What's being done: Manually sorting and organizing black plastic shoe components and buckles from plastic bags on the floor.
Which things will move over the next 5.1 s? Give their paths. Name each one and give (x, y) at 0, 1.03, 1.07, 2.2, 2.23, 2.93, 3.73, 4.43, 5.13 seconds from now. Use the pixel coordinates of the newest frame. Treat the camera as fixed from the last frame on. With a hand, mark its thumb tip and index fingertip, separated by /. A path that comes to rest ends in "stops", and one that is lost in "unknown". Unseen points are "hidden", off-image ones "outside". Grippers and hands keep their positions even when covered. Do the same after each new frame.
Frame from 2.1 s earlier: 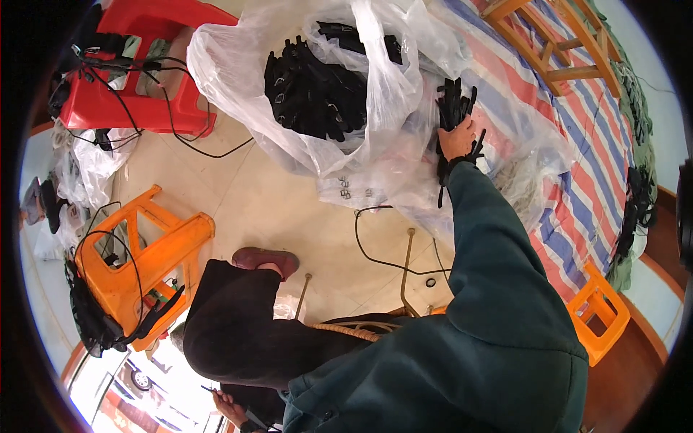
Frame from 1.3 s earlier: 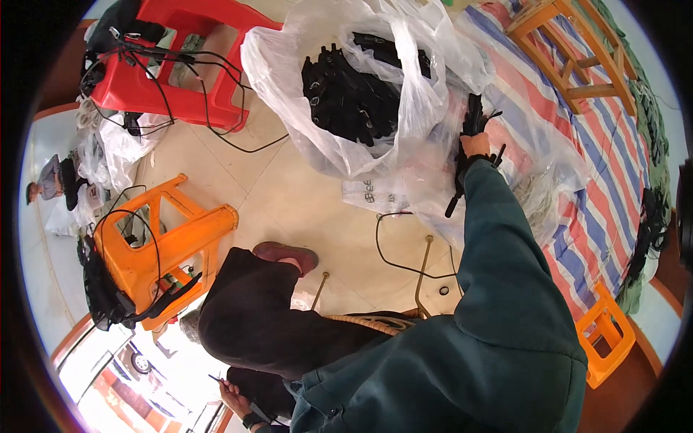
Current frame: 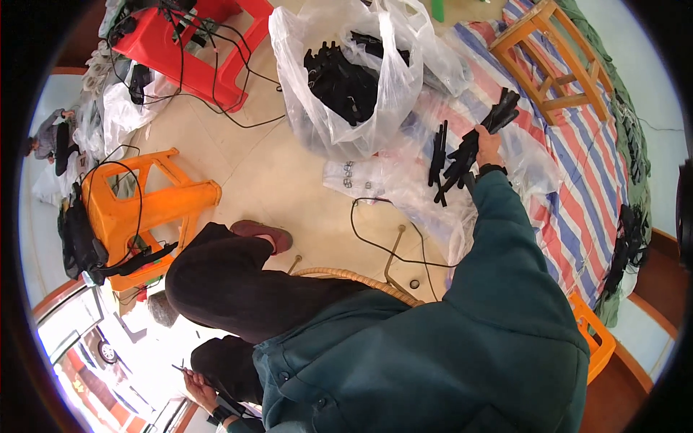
large bundle of black straps: (480, 136) (510, 115) (515, 114) (142, 351) (145, 354) (171, 343) (256, 371) (254, 381) hidden
black strap with metal buckle: (183, 370) (169, 354) (166, 352) (191, 395) (190, 394) (159, 373) (187, 394) (177, 384) (179, 332)
left hand: (181, 372)/(184, 369) (173, 359)/(175, 355) (170, 357)/(172, 353) (197, 398)/(195, 394) (196, 398)/(194, 394) (166, 377)/(165, 372) (193, 398)/(189, 393) (178, 388)/(178, 384) (180, 338)/(181, 331)
right hand: (477, 125)/(479, 128) (523, 101)/(518, 102) (525, 97)/(522, 98) (127, 302)/(134, 306) (131, 308)/(138, 312) (167, 328)/(170, 327) (264, 370)/(262, 365) (220, 362)/(225, 360) (212, 216)/(213, 206)

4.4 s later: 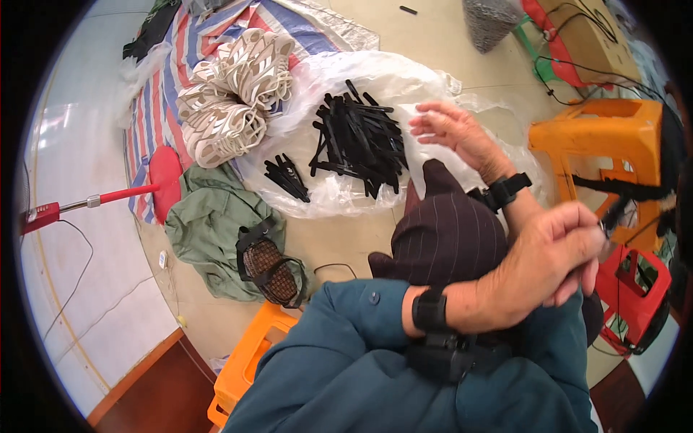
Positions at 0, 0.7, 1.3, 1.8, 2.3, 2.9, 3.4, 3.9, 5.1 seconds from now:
small bunch of black straps: (459, 371) (459, 371) (459, 371) (457, 369) (453, 364) (453, 370) (448, 362) (443, 383) (557, 157)
black strap with metal buckle: (606, 225) (574, 186) (580, 142) (556, 117) (544, 95) (545, 101) (541, 97) (551, 133) (622, 329)
left hand: (606, 236)/(606, 248) (573, 183)/(571, 187) (580, 142)/(572, 142) (557, 116)/(549, 119) (549, 90)/(541, 98) (548, 95)/(541, 104) (543, 93)/(534, 100) (547, 133)/(548, 133) (609, 335)/(606, 339)
right hand: (443, 113)/(430, 109) (548, 427)/(552, 418) (440, 363)/(440, 365) (448, 363)/(444, 363) (453, 360)/(441, 367) (448, 360)/(446, 359) (439, 355)/(435, 356) (441, 375)/(439, 373) (543, 169)/(548, 176)

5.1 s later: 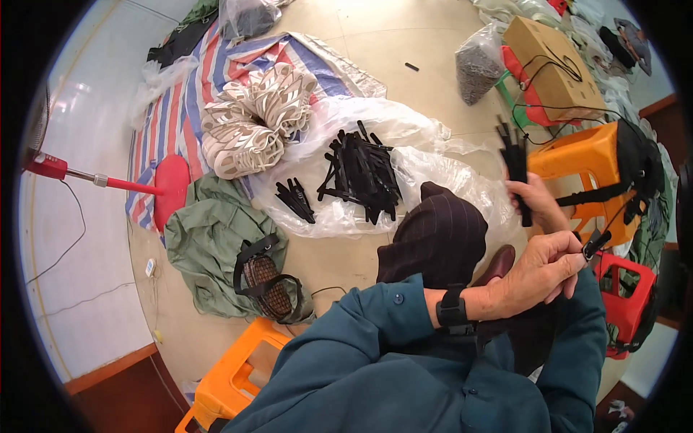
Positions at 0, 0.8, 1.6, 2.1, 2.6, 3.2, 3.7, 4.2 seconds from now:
black strap with metal buckle: (590, 249) (528, 171) (540, 228) (543, 246) stops
left hand: (581, 256)/(581, 264) (522, 179)/(527, 186) (534, 234)/(538, 236) (538, 251)/(540, 253) (537, 250)/(539, 245) (528, 250)/(529, 248) (534, 245)/(535, 243) (534, 248)/(536, 245)
right hand: (507, 183)/(512, 187) (427, 171)/(426, 172) (567, 227)/(554, 223) (560, 238)/(546, 241) (567, 243)/(563, 237) (559, 242)/(553, 240) (555, 246)/(547, 247) (551, 247)/(546, 243)

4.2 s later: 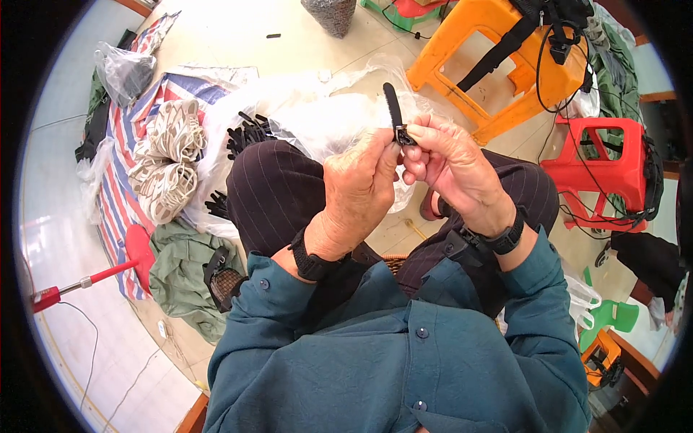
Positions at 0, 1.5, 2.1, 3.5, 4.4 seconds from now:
black strap with metal buckle: (400, 132) (389, 157) (399, 146) hidden hidden
left hand: (394, 143)/(397, 137) (380, 173)/(385, 173) (389, 155)/(398, 155) (247, 223)/(241, 219) (250, 190)/(241, 184)
right hand: (419, 129)/(411, 129) (389, 132)/(389, 141) (408, 129)/(399, 132) (435, 126)/(427, 130) (435, 132)/(430, 136)

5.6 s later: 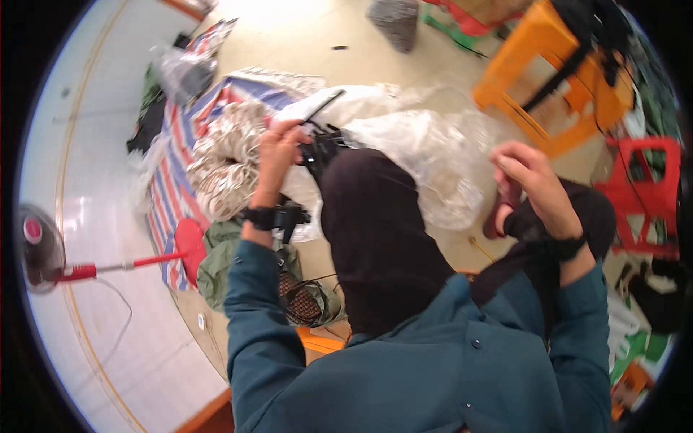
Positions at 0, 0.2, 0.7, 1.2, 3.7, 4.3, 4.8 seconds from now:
black slotted strap: (318, 110) (327, 83) (499, 87) (439, 101) (470, 145) (476, 139) (471, 137)
small metal buckle: hidden hidden hidden hidden (518, 159) (505, 148) (511, 144)
left hand: (298, 128)/(303, 121) (296, 96)/(301, 85) (463, 92)/(479, 75) (437, 104)/(447, 97) (493, 145)/(497, 149) (497, 141)/(500, 149) (497, 133)/(506, 134)
right hand: (502, 159)/(495, 162) (495, 160)/(488, 161) (464, 166)/(463, 169) (448, 192)/(446, 190) (525, 158)/(524, 144) (532, 152)/(527, 139) (522, 159)/(517, 138)

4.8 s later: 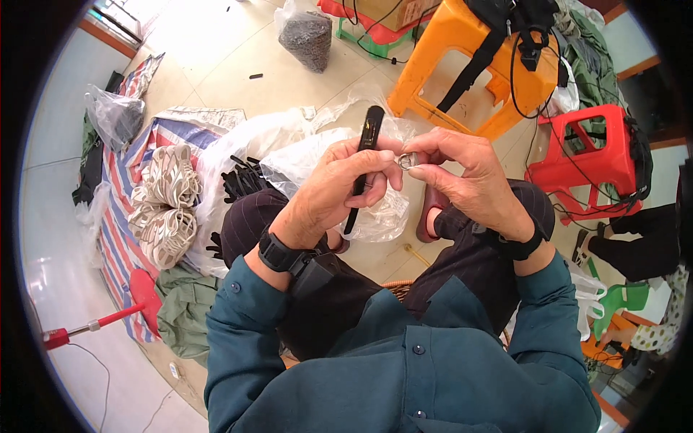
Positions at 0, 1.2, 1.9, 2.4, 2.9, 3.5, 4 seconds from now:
black slotted strap: (363, 162) (387, 167) (387, 168) (390, 168) (394, 171) (392, 186) (401, 177)
small metal buckle: (406, 161) (429, 134) (430, 133) (425, 137) (424, 144) (405, 175) (412, 166)
left hand: (388, 154)/(402, 150) (383, 157)/(398, 161) (390, 157)/(396, 166) (388, 160)/(398, 166) (390, 162)/(400, 172) (396, 167)/(399, 181) (399, 168)/(408, 186)
right hand: (421, 173)/(412, 153) (439, 140)/(428, 131) (444, 139)/(434, 124) (440, 140)/(422, 131) (436, 148)/(420, 139) (413, 176)/(408, 161) (420, 171)/(413, 161)

